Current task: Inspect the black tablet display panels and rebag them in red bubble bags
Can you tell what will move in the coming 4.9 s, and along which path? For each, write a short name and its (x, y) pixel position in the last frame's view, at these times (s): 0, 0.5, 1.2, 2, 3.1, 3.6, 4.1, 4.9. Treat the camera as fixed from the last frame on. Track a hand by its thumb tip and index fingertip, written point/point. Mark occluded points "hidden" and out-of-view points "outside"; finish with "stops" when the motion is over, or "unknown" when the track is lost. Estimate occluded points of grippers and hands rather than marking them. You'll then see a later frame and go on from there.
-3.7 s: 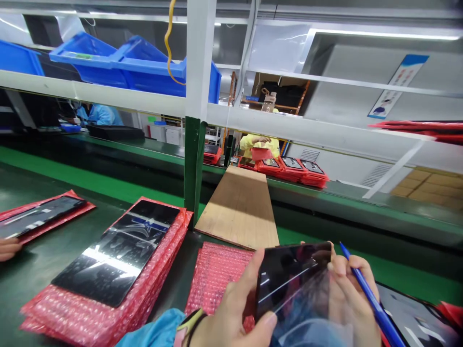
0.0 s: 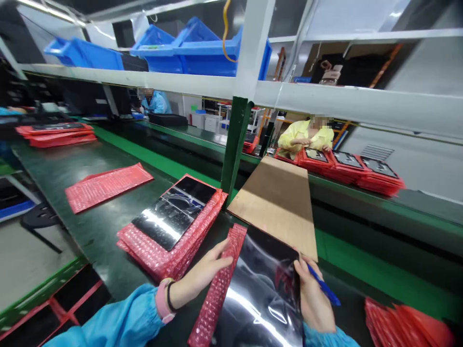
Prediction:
black tablet display panel: (262, 294) (243, 285) (206, 250) (172, 218) stops
black tablet display panel: hidden hidden (270, 304) (270, 304) (261, 301) (281, 279) (303, 276) (293, 265)
red bubble bag: (219, 284) (229, 240) (207, 241) (181, 243) (192, 237) stops
red bubble bag: hidden hidden (240, 313) (240, 313) (240, 313) (347, 341) (385, 309) (266, 288)
blue pen: (322, 284) (289, 283) (332, 336) outside (308, 338) outside (366, 329) outside
left hand: (235, 258)/(237, 242) (223, 278)/(221, 267) unknown
right hand: (296, 257)/(303, 256) (277, 263)/(283, 257) (321, 302)/(319, 287) (311, 308)/(291, 310) (275, 308)/(284, 334) (331, 300)/(310, 300) (337, 281)/(353, 288) (341, 320)/(327, 300)

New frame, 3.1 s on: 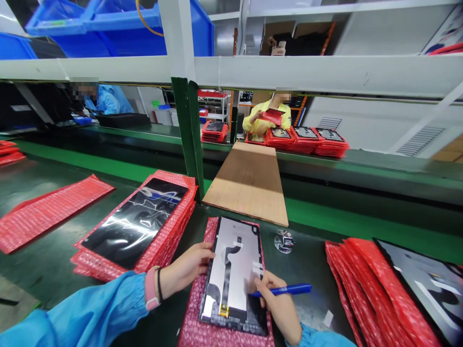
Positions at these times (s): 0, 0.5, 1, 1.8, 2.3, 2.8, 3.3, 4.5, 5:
black tablet display panel: (234, 275) (241, 250) (246, 240) (246, 233) (246, 217) (233, 186) (223, 186) (280, 220) (299, 212)
red bubble bag: (195, 308) (291, 282) (312, 246) (222, 261) stops
blue pen: (284, 290) (338, 297) (322, 267) (329, 291) (363, 262) (343, 242) (261, 247) (366, 250) (389, 278)
left hand: (220, 257)/(219, 249) (233, 229)/(231, 214) (230, 211)/(231, 193) (231, 208)/(232, 185) (237, 193)/(238, 177) (225, 183)/(224, 168) (219, 180)/(218, 166) (250, 235)/(276, 227) (233, 196)/(233, 204)
right hand: (254, 276)/(265, 295) (297, 254)/(283, 259) (298, 236)/(311, 238) (301, 267)/(292, 254) (298, 223)/(290, 222) (311, 213)/(313, 203) (255, 256)/(236, 253) (333, 220)/(295, 217) (353, 244)/(328, 212)

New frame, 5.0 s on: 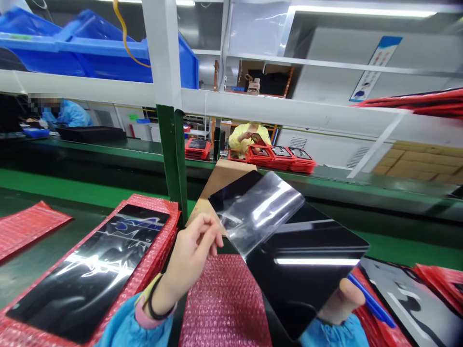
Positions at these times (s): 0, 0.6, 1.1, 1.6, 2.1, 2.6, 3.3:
black tablet display panel: (289, 246) (258, 241) (217, 213) (222, 218) (222, 231) (221, 244) (223, 249)
blue pen: (371, 302) (347, 286) (292, 291) (306, 295) (303, 311) (332, 317) (367, 323)
left hand: (222, 227)/(222, 237) (188, 213)/(190, 210) (156, 236)/(162, 234) (161, 206)/(164, 206) (162, 206)/(166, 208) (164, 207)/(165, 212) (169, 206)/(169, 212)
right hand: (337, 268)/(311, 235) (315, 251)/(294, 237) (257, 265)/(281, 223) (267, 275)/(272, 235) (251, 296)/(246, 264) (284, 280)/(275, 275) (294, 264)/(271, 284)

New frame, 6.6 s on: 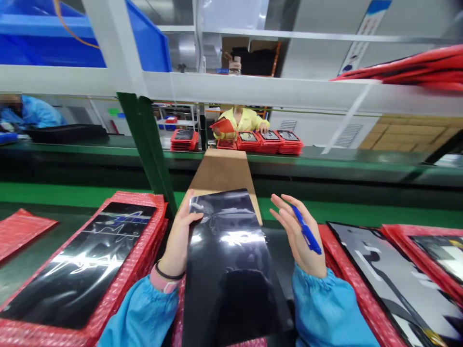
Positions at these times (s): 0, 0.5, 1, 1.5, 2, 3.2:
black tablet display panel: (230, 270) (227, 282) (225, 273) (236, 274) hidden (231, 301)
blue pen: (304, 228) (364, 256) (368, 202) (360, 152) (361, 154) (305, 237)
left hand: (203, 210)/(194, 188) (201, 214)/(193, 191) (209, 231)/(198, 214) (265, 202)/(266, 197) (332, 147)/(325, 146) outside
right hand: (281, 209)/(284, 197) (312, 209)/(299, 207) (341, 180)/(354, 180) (339, 135)/(334, 134) (341, 138)/(334, 137) (286, 219)/(281, 215)

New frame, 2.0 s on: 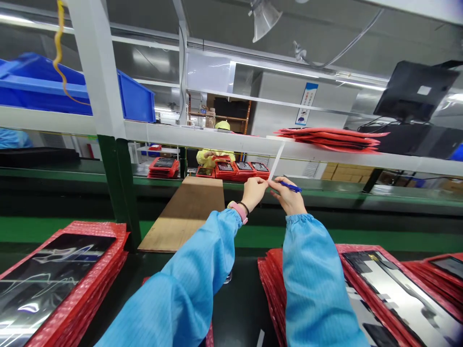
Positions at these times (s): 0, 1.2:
blue pen: (289, 186) (259, 260)
left hand: (270, 180)/(268, 179) outside
right hand: (275, 174)/(272, 173) (243, 243)/(240, 240)

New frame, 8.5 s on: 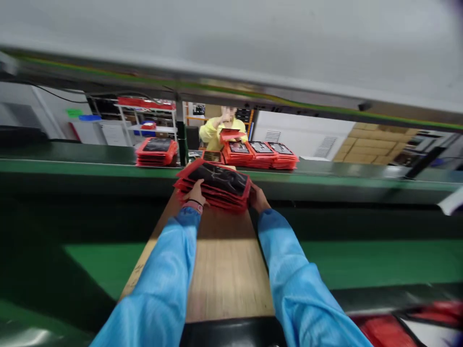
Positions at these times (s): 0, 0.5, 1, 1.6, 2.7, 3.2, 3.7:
red bubble bag: (228, 195) (222, 194) (212, 193) stops
stack of silver-backed panels and red bubble bags: (398, 330) (398, 330) outside outside hidden hidden hidden
right hand: (246, 181)/(244, 181) outside unknown

